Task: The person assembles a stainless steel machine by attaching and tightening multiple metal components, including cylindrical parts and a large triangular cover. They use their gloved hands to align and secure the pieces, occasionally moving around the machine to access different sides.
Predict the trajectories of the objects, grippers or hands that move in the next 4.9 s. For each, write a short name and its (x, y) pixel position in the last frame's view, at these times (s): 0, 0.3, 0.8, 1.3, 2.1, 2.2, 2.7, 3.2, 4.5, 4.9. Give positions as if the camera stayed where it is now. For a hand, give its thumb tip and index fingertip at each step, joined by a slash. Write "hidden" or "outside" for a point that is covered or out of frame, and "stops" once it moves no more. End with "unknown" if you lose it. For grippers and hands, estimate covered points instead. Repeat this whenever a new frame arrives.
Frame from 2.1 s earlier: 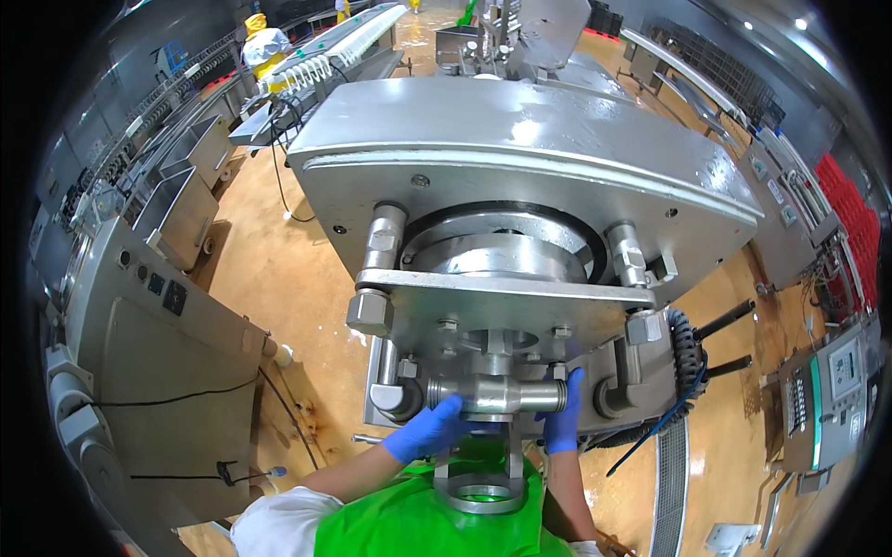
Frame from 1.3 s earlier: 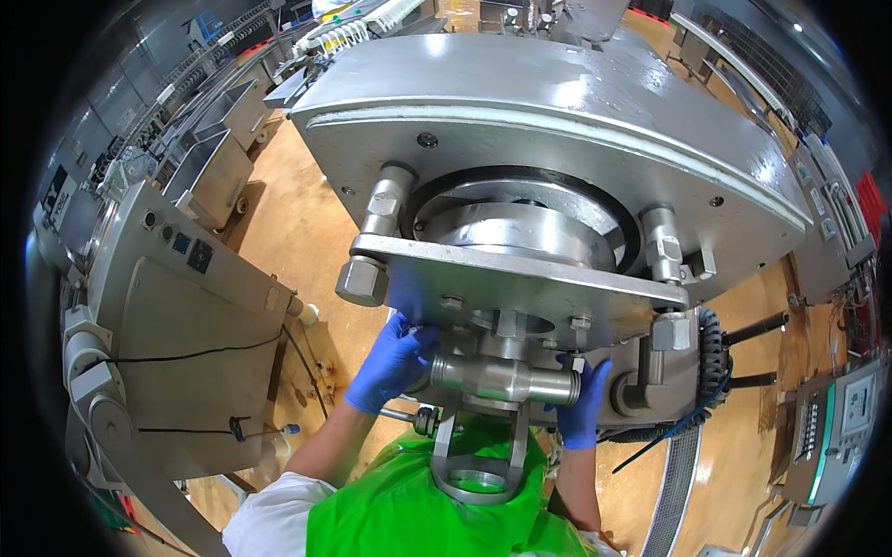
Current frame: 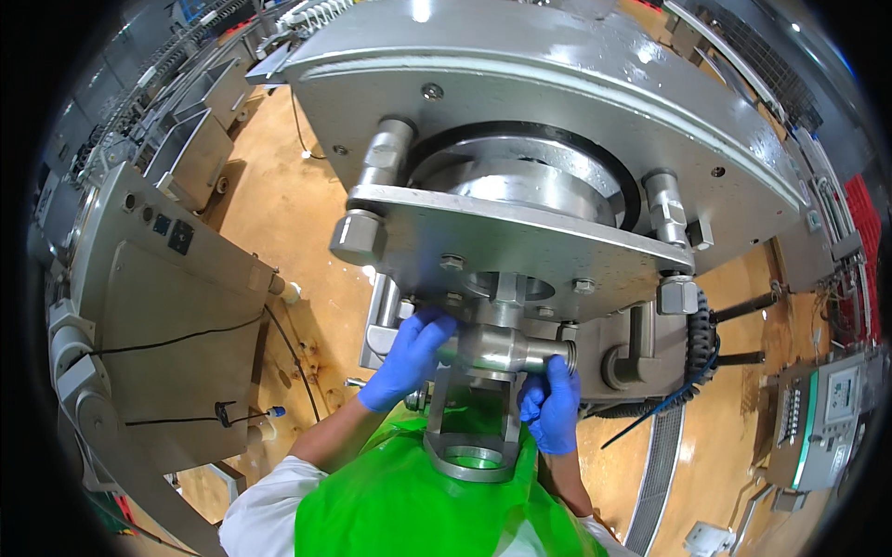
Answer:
steel mounting plate with T-shaped pipe fitting: (509, 288) (507, 289) (495, 273) (475, 260) (430, 271) (438, 267) (471, 268) (453, 277) (223, 328) (239, 297)
folding steel hinge bracket: (700, 234) (700, 234) (700, 234) (700, 234) (700, 234) (683, 278) (686, 277) (683, 275) stops
left hand: (452, 327)/(458, 324) (447, 334)/(452, 321) (405, 303)/(441, 311) (437, 337)/(480, 353) (425, 356)/(457, 361) (432, 353)/(459, 353) (435, 351)/(466, 341) (450, 360)/(457, 350) (358, 393)/(373, 350) (347, 391)/(377, 345)
right hand: (558, 357)/(540, 376) (544, 362)/(536, 363) (548, 351)/(577, 331) (535, 322)/(549, 327) (590, 331)/(581, 310) (627, 315)/(611, 285) (653, 288)/(633, 263) (629, 294)/(613, 277) (544, 346)/(526, 334) (551, 340)/(527, 349)

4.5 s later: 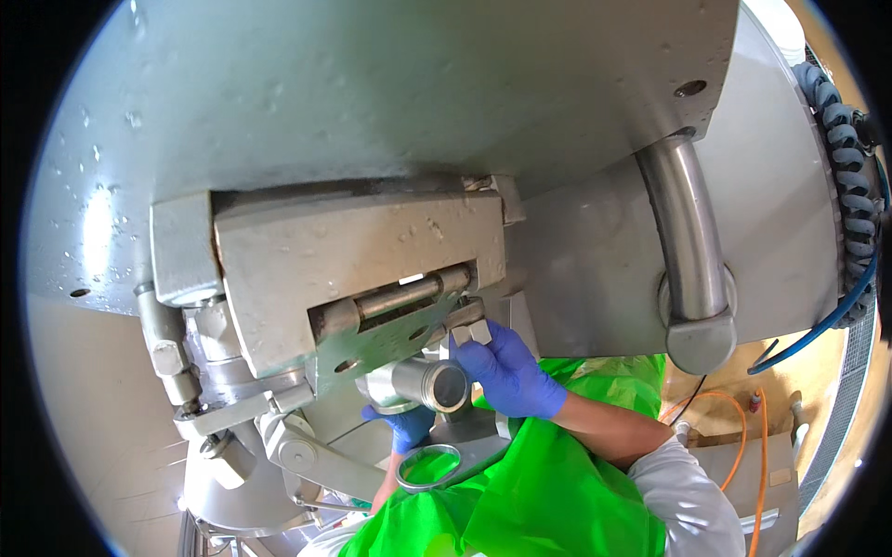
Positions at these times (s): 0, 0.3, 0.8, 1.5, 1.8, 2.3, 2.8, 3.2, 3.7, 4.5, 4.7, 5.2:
steel mounting plate with T-shaped pipe fitting: (300, 394) (301, 370) (351, 298) (367, 293) (365, 300) (343, 317) (348, 313) (281, 388) stops
steel hex cap nut: (230, 462) (230, 462) (230, 462) (230, 462) (230, 462) (230, 462) (230, 462) (230, 462) (225, 460) (221, 438) (232, 488) (238, 476)
steel hex cap nut: (470, 331) (466, 333) (470, 328) (488, 298) hidden hidden hidden hidden hidden hidden hidden hidden
left hand: (358, 415)/(397, 358) (356, 414)/(396, 354) (366, 396)/(397, 332) (396, 381)/(445, 328) (369, 352)/(407, 331) (385, 319)/(402, 308) (385, 322)/(385, 311) (397, 329)/(384, 319) (398, 329)/(392, 332) (399, 334)/(401, 340) (397, 346)/(390, 357) (273, 323)/(260, 335)
right hand: (452, 354)/(443, 335) (473, 335)/(465, 345) (466, 330)/(484, 333) (498, 289)/(482, 292) (501, 287)/(500, 287) (531, 268)/(516, 277) (516, 281)/(508, 276) (477, 341)/(527, 315) (198, 496)/(323, 439) (207, 516)/(305, 461) outside/(326, 497) (272, 479)/(275, 498)

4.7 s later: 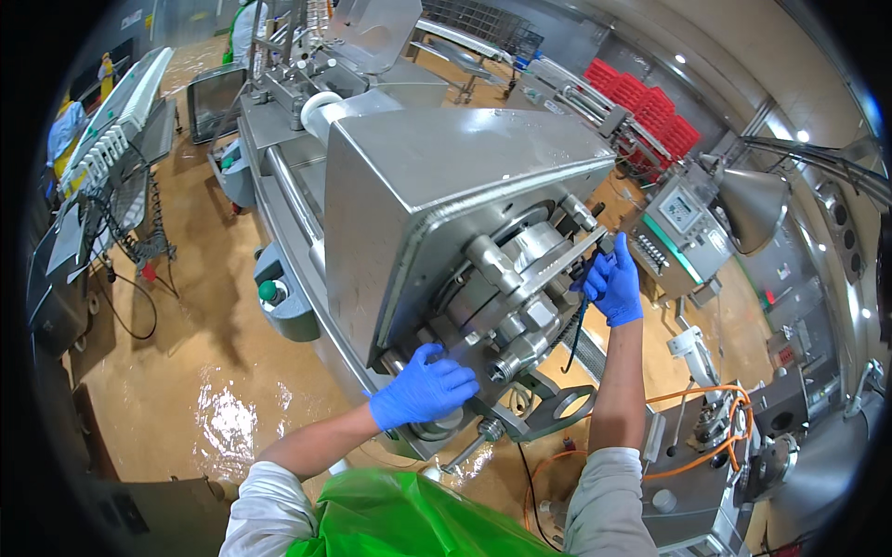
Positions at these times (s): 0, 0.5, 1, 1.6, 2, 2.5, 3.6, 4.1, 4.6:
left hand: (454, 392)/(470, 385) (359, 371)/(372, 370) (430, 121)/(437, 119) (409, 128)/(437, 130) (405, 133)/(431, 138) (405, 132)/(432, 137) (390, 131)/(419, 139) stops
right hand: (619, 235)/(599, 264) (597, 242)/(598, 234) (621, 229)/(591, 266) (610, 247)/(611, 242) (625, 234)/(602, 261) (621, 238)/(596, 264) (524, 335)/(558, 303) (529, 311)/(554, 317) (524, 316)/(552, 319)

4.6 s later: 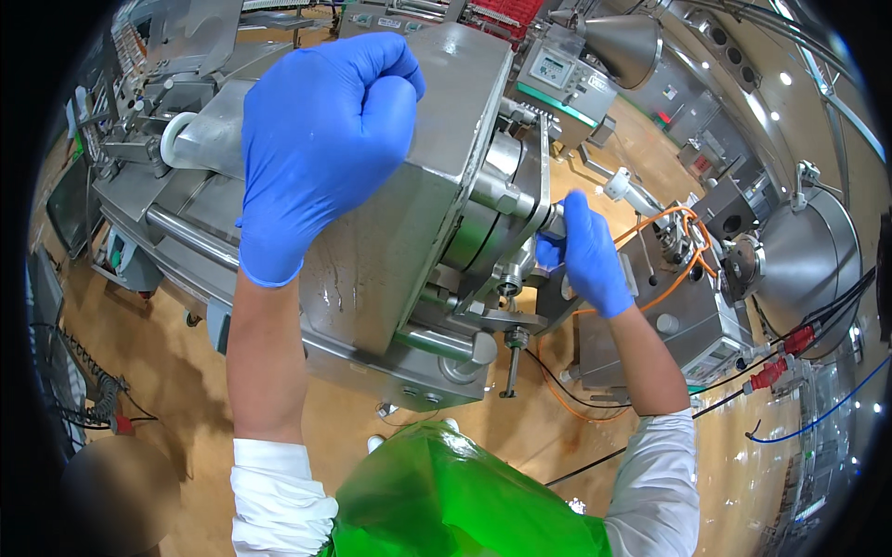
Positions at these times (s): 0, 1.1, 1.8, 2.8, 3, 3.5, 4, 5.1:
left hand: (381, 88)/(401, 88) (380, 85)/(402, 91) (376, 82)/(401, 85) (348, 80)/(383, 78) (376, 84)/(411, 88) (364, 84)/(401, 85) (382, 88)/(416, 89) (331, 74)/(367, 71)
right hand: (543, 229)/(563, 221) (550, 211)/(562, 208) (552, 193)/(541, 220) (548, 223)/(541, 233) (507, 321)/(504, 311) (496, 298)/(477, 315) (491, 302)/(479, 312) (482, 300)/(472, 308)

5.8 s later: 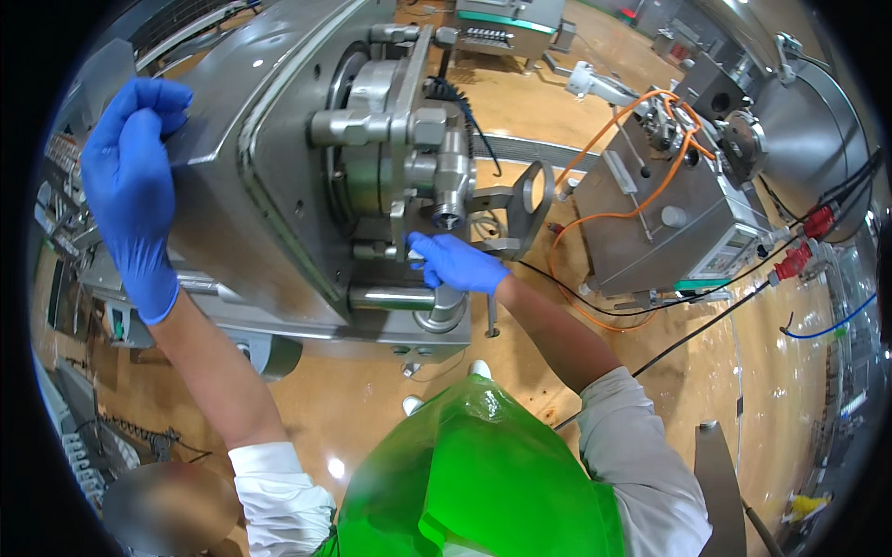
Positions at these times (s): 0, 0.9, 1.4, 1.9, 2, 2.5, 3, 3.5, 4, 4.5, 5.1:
steel mounting plate with T-shaped pipe fitting: (404, 146) (404, 146) (404, 146) (404, 146) (404, 146) (404, 146) (404, 146) (399, 145) (392, 144) (359, 202) (391, 211)
folding steel hinge bracket: hidden hidden hidden hidden hidden hidden (396, 49) (397, 50) (398, 52) (396, 79) (396, 79)
left hand: (147, 121)/(178, 96) (129, 186)/(144, 170) (134, 185)/(147, 178) (135, 183)/(151, 164) (135, 178)/(152, 160) (111, 216)/(122, 196) (474, 154)/(441, 128) (392, 25)/(379, 43) (387, 21)/(368, 46) (446, 147)/(448, 157) (467, 246)/(429, 248)
right hand: (413, 251)/(420, 259) (441, 57)/(446, 38) (451, 34)/(445, 69) (442, 59)/(449, 40) (443, 54)/(451, 44) (462, 32)/(445, 88) (409, 55)/(404, 64) (397, 43)/(386, 41) (406, 53)/(397, 50) (424, 163)/(416, 198) (464, 180)/(445, 197)

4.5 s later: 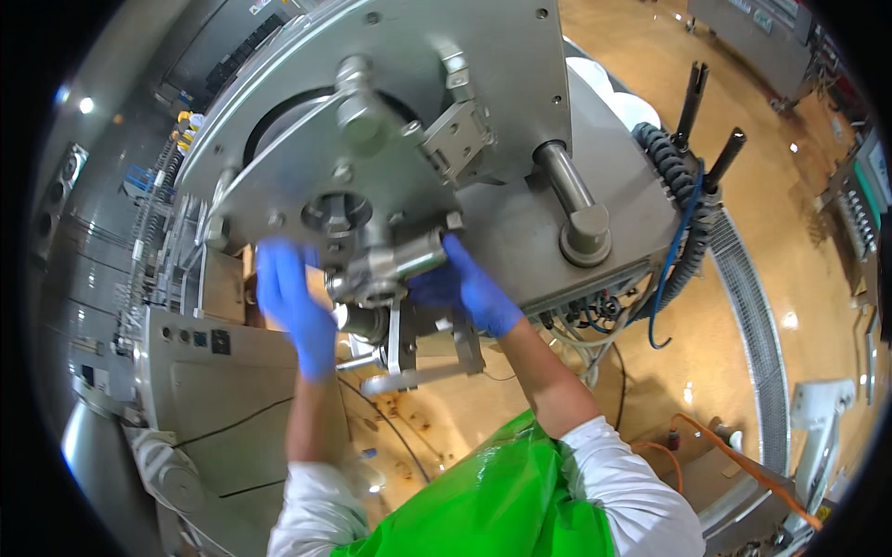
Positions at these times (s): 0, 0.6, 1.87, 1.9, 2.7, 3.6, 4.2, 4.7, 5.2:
steel mounting plate with T-shaped pipe fitting: (339, 213) (336, 245) (344, 228) (344, 226) (352, 218) (307, 210) (260, 216) stops
steel hex cap nut: (361, 123) (361, 123) (361, 123) (361, 123) (361, 123) (362, 122) (361, 115) (329, 117) (382, 120)
steel hex cap nut: hidden hidden hidden hidden hidden hidden (351, 286) (337, 269) hidden
left hand: (291, 251)/(303, 258) (326, 318)/(372, 291) (344, 302)/(387, 291) (345, 301)/(388, 291) (384, 289)/(424, 285) (380, 283)/(427, 285) (355, 345)/(379, 324) (347, 282)/(346, 282) (355, 274)/(350, 279)
right hand: (448, 235)/(418, 254) (394, 289)/(394, 280) (467, 229)/(444, 252) (463, 232)/(442, 255) (478, 221)/(476, 243) (417, 163)/(409, 97) (405, 127)/(426, 101) (384, 86)/(392, 168) (433, 82)/(430, 158)

